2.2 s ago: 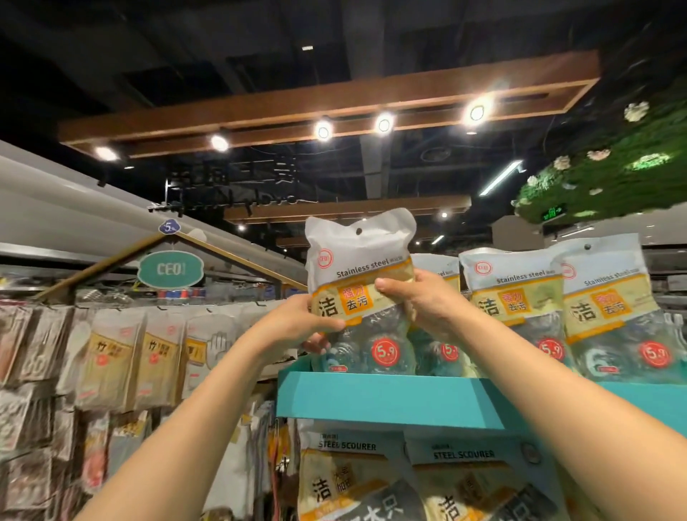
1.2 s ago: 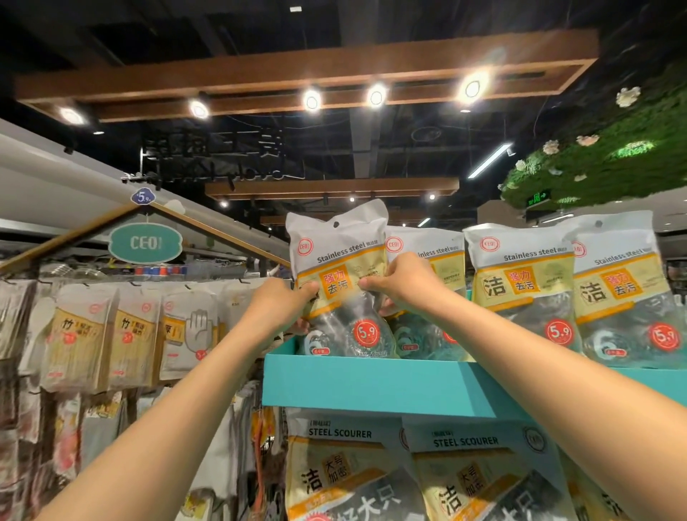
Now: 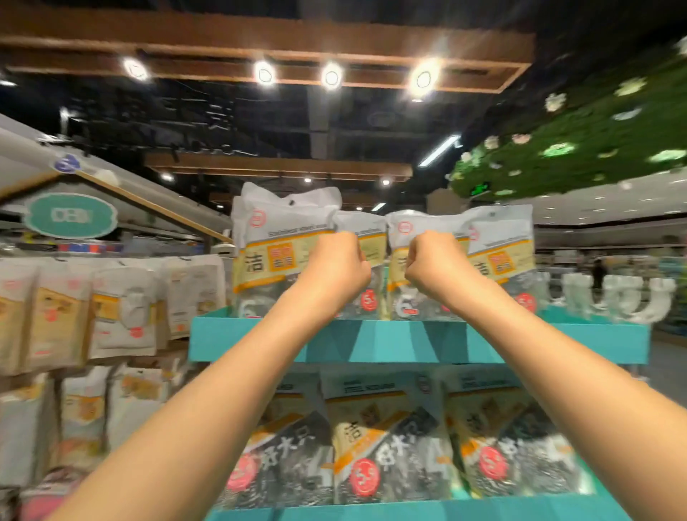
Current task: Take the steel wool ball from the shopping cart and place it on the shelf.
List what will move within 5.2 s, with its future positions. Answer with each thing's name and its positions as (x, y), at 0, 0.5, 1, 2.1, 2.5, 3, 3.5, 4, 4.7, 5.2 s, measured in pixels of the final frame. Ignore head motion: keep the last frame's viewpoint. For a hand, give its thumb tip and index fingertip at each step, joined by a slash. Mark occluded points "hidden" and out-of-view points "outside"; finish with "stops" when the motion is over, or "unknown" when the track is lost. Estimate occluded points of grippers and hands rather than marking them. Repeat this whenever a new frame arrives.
yellow and white steel wool pack: hidden hidden hidden hidden hidden hidden hidden hidden (586, 185) (366, 201)
left hand: (358, 258)/(356, 265) outside unknown

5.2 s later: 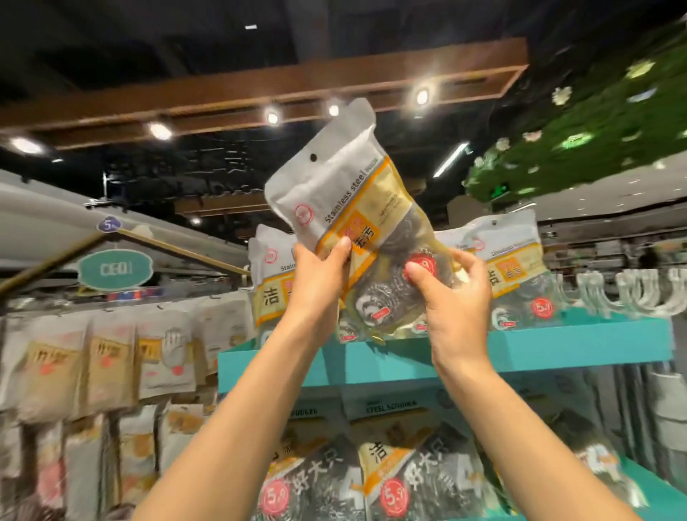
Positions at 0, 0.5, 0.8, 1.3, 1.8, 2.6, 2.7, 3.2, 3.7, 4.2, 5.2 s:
yellow and white steel wool pack: (360, 231) (387, 264) (384, 276) (374, 284) (374, 284) hidden hidden hidden hidden hidden hidden
left hand: (347, 238)/(328, 230) (372, 264)/(336, 244) (373, 288)/(338, 268) (346, 314)/(339, 273) (344, 303)/(345, 289) unknown
right hand: (408, 264)/(431, 251) (399, 313)/(415, 288) (397, 322)/(424, 283) (398, 318)/(398, 285) (391, 311)/(409, 310) unknown

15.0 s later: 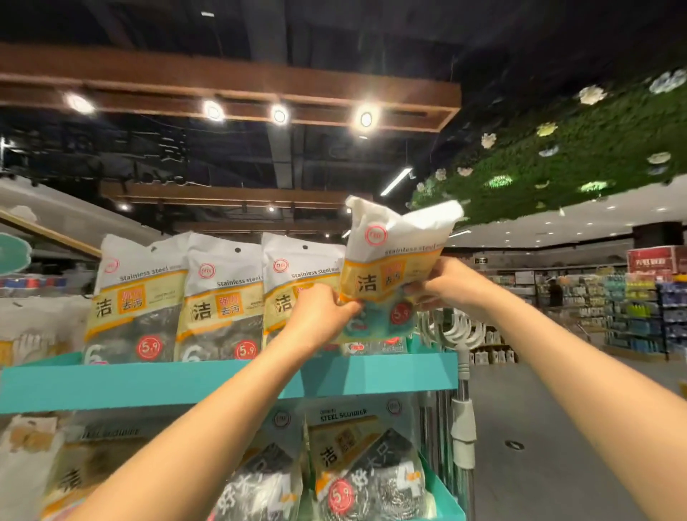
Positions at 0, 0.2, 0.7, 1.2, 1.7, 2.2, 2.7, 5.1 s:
yellow and white steel wool pack: (392, 274) (391, 283) (380, 300) (378, 302) (380, 292) hidden hidden hidden
left hand: (360, 302)/(345, 317) (367, 296)/(344, 294) (350, 317)/(337, 295) (345, 314)/(335, 307) (378, 312)/(381, 314) outside unknown
right hand: (405, 294)/(398, 276) (412, 300)/(404, 289) (399, 314)/(407, 312) (397, 320)/(409, 312) (443, 291)/(444, 294) outside unknown

